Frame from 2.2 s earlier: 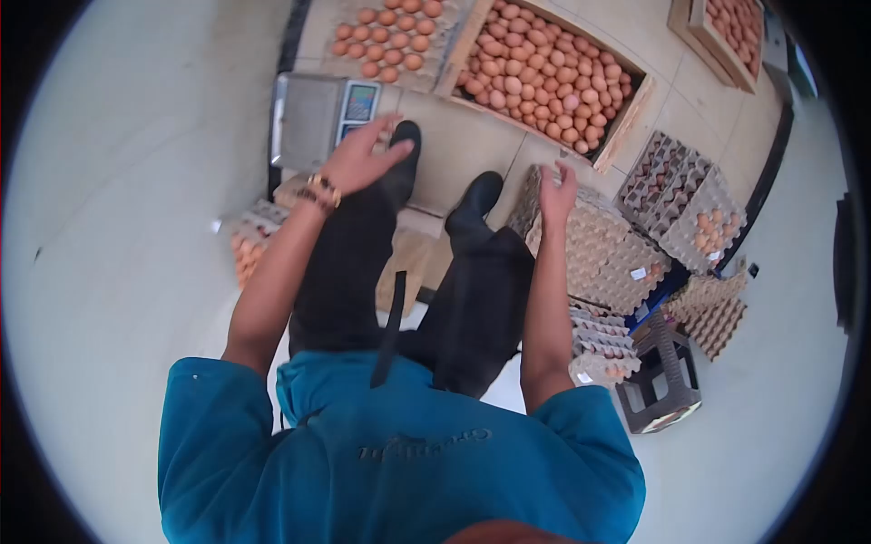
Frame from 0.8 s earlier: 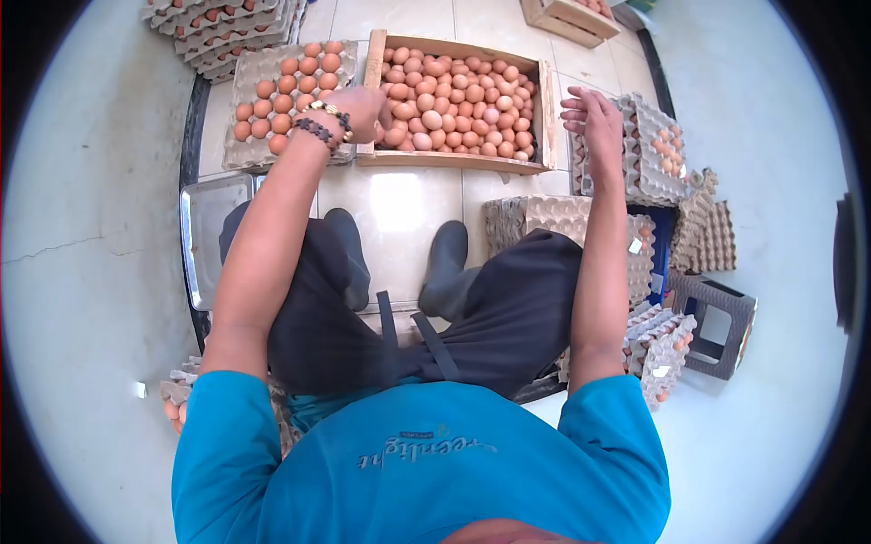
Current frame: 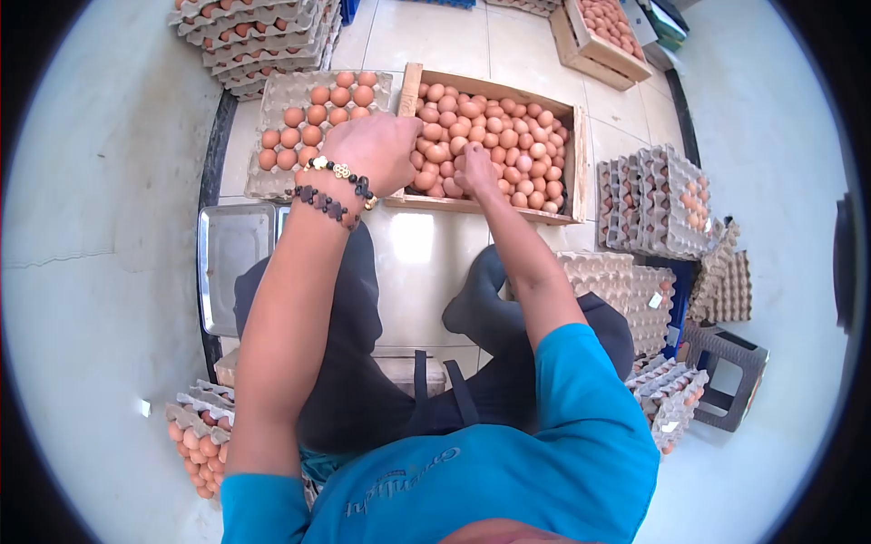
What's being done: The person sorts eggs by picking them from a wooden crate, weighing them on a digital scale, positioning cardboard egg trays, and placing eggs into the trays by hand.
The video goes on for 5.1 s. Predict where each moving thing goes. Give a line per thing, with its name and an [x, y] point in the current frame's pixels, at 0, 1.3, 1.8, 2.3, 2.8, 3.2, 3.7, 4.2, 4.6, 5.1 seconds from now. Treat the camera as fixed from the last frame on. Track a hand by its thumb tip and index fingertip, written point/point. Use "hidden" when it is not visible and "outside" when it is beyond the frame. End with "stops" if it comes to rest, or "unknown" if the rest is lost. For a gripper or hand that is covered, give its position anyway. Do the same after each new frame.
brown egg: hidden hidden [478, 170] [462, 162] [399, 144] hidden hidden hidden [248, 283] [248, 283]
pale brown egg: hidden [475, 147] [540, 165] [526, 151] [524, 144] [549, 133] [543, 140] [451, 162] [266, 290] [176, 499]
left hand: [386, 156]/[411, 130] [466, 127]/[467, 121] [440, 87]/[497, 135] [442, 101]/[488, 127] [405, 95]/[427, 99] [239, 232]/[237, 240] [254, 265]/[237, 259] [443, 208]/[446, 167] [292, 336]/[299, 267] [179, 493]/[164, 482]
right hand: [464, 170]/[466, 155] [441, 162]/[432, 146] [570, 149]/[538, 131] [514, 171]/[524, 123] [524, 157]/[536, 120] [555, 135]/[556, 114] [544, 143]/[549, 123] [444, 186]/[470, 135] [430, 232]/[431, 185] [504, 167]/[497, 146]

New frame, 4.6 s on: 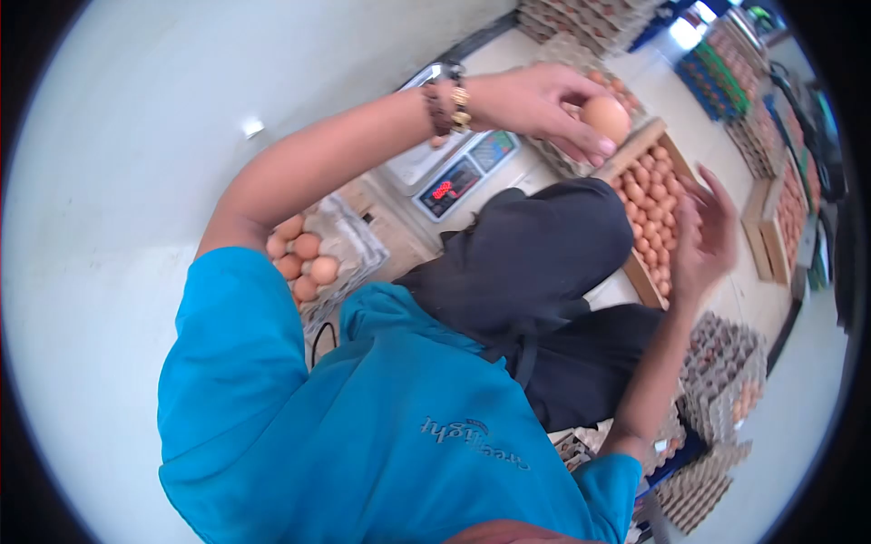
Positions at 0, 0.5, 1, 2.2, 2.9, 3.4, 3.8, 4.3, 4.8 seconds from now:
brown egg: [438, 140] [438, 140] [438, 140] [443, 135] [240, 140] [216, 289] [225, 275] hidden hidden
pale brown egg: [606, 120] [200, 203] [210, 263] hidden hidden [212, 259] [212, 259] hidden hidden
left hand: [612, 154]/[621, 135] [209, 203]/[203, 185] [219, 263]/[204, 253] [452, 147]/[448, 130] [245, 148]/[242, 121] [226, 289]/[207, 281] [228, 279]/[218, 268] [232, 178]/[214, 153] [668, 160]/[678, 152]
right hand: [686, 197]/[708, 174] [715, 216]/[715, 204] [712, 212]/[710, 201] [723, 234]/[721, 226] [720, 230]/[716, 220] [715, 226]/[709, 217] [719, 239]/[714, 230] [716, 244]/[714, 236] [644, 237]/[650, 232]

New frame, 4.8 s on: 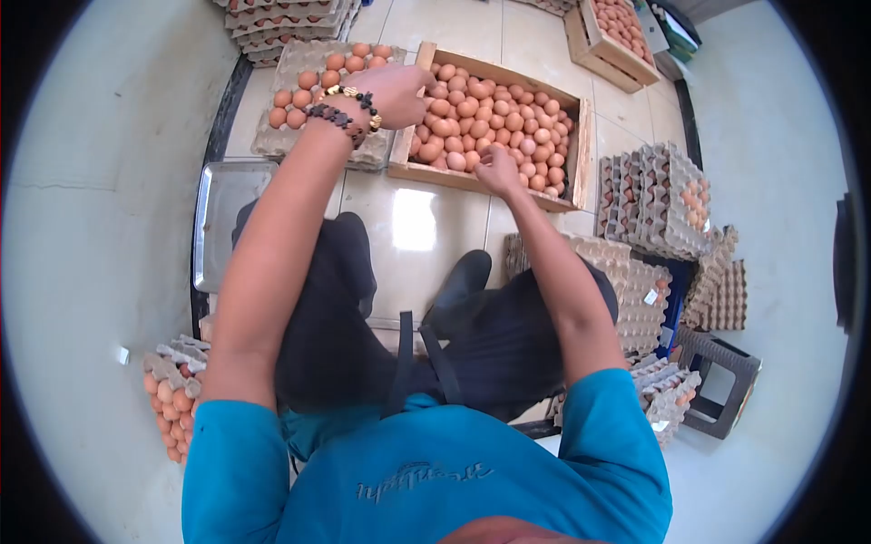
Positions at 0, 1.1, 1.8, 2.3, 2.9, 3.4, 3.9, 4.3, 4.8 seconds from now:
brown egg: hidden [417, 145] [380, 139] [357, 142] stops
brown egg: hidden hidden hidden hidden hidden [403, 120] [284, 144] [290, 137] [290, 137]
brown egg: hidden hidden hidden hidden hidden [419, 138] [377, 136] [345, 135] [310, 136]
left hand: [419, 98]/[429, 77] [365, 53]/[362, 44] [469, 111]/[473, 101] [490, 198]/[487, 196] [491, 207]/[488, 199] [519, 202]/[518, 198] [515, 167]/[514, 164] stops
right hand: [477, 164]/[481, 153] [421, 153]/[424, 145] [383, 139]/[385, 125] [429, 121]/[434, 115] [432, 146]/[437, 134] [417, 109]/[391, 114] [281, 145]/[284, 135] [296, 111]/[299, 107] [434, 113]/[431, 94]

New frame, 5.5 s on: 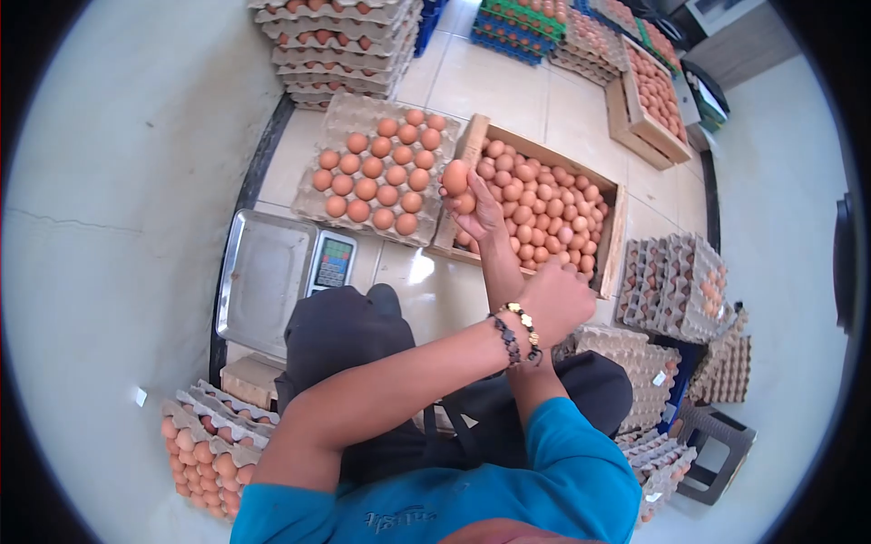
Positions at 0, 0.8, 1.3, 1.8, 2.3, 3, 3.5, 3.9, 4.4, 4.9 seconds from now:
brown egg: [456, 177] [362, 122] stops
brown egg: [463, 201] [414, 152] [388, 127] stops
brown egg: hidden hidden hidden hidden [504, 147] [394, 111] stops
brown egg: hidden hidden hidden hidden [505, 169] [423, 106] hidden hidden hidden hidden
left hand: [564, 308]/[570, 300] [567, 263]/[579, 244] [573, 266]/[576, 256] [566, 270]/[571, 259] [573, 270]/[576, 258] [564, 248]/[572, 231] [566, 267]/[574, 252] [563, 270]/[571, 256] [566, 283]/[572, 266] [558, 278]/[566, 262]
right hand: [470, 170]/[454, 162] [367, 117]/[369, 117] [490, 169]/[493, 159] [484, 164]/[491, 158] [513, 138]/[499, 138] [417, 86]/[407, 90] [499, 164]/[498, 164] [465, 186]/[475, 169] [472, 189]/[478, 179] [468, 197]/[473, 177]

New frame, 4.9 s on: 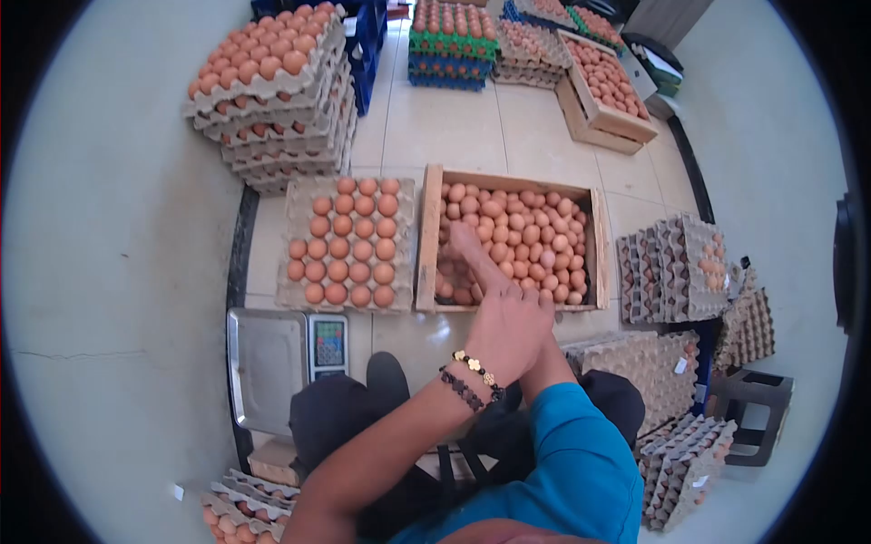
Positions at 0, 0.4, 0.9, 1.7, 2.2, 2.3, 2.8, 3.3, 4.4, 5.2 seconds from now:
brown egg: hidden hidden [525, 286] [560, 355] [511, 375] [497, 370] [484, 358] [473, 359] outside outside
brown egg: hidden [481, 231] [501, 256] [469, 347] [400, 441] [368, 481] outside outside stops
brown egg: hidden [472, 248] [501, 295] [541, 319] [491, 339] [484, 331] [467, 321] [455, 325] outside outside
left hand: [529, 328]/[533, 310] [507, 318]/[513, 300] [517, 263]/[502, 242] [456, 321]/[494, 312] [392, 461]/[401, 406] [389, 507]/[381, 459] outside outside outside outside
right hand: [439, 251]/[439, 230] [473, 244]/[474, 219] [519, 296]/[496, 232] [586, 327]/[557, 296] [509, 362]/[496, 323] [504, 348]/[478, 328] [485, 339]/[454, 317] [479, 340]/[445, 318] outside outside

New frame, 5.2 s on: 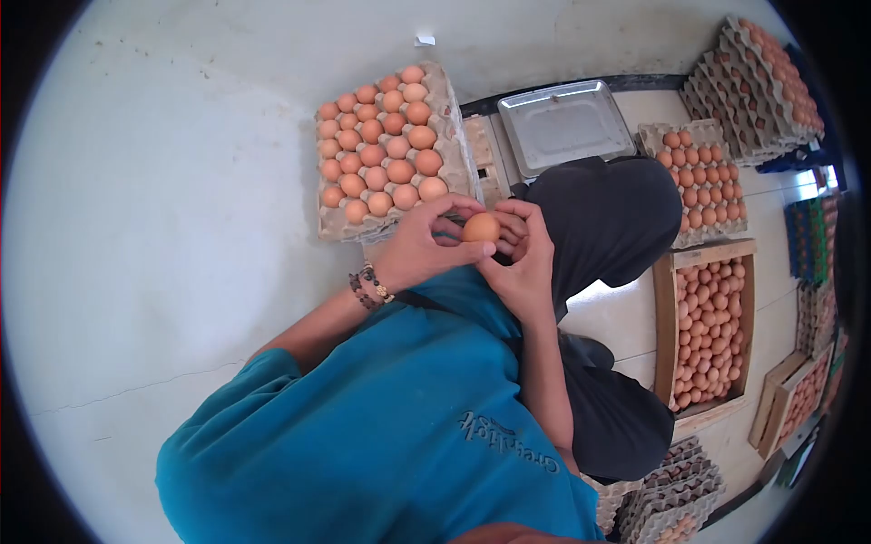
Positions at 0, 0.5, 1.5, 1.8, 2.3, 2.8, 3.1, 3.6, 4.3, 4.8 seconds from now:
brown egg: [480, 230] [446, 200] [701, 132] [700, 139] hidden hidden hidden hidden hidden hidden
left hand: [483, 245]/[484, 213] [423, 188]/[459, 174] [704, 136]/[707, 124] [701, 141]/[706, 135] [679, 145]/[686, 141] [704, 237]/[710, 229] [703, 244]/[708, 230] [688, 248]/[683, 234] [696, 265]/[705, 265] [683, 321]/[687, 309]
right hand: [473, 247]/[491, 205] [533, 226]/[529, 197] [713, 352]/[713, 346] [682, 507]/[687, 503] [583, 446]/[585, 472] [586, 450]/[587, 474] [582, 446]/[587, 470] [586, 445]/[588, 463] [558, 454]/[557, 479] [557, 452]/[557, 476]

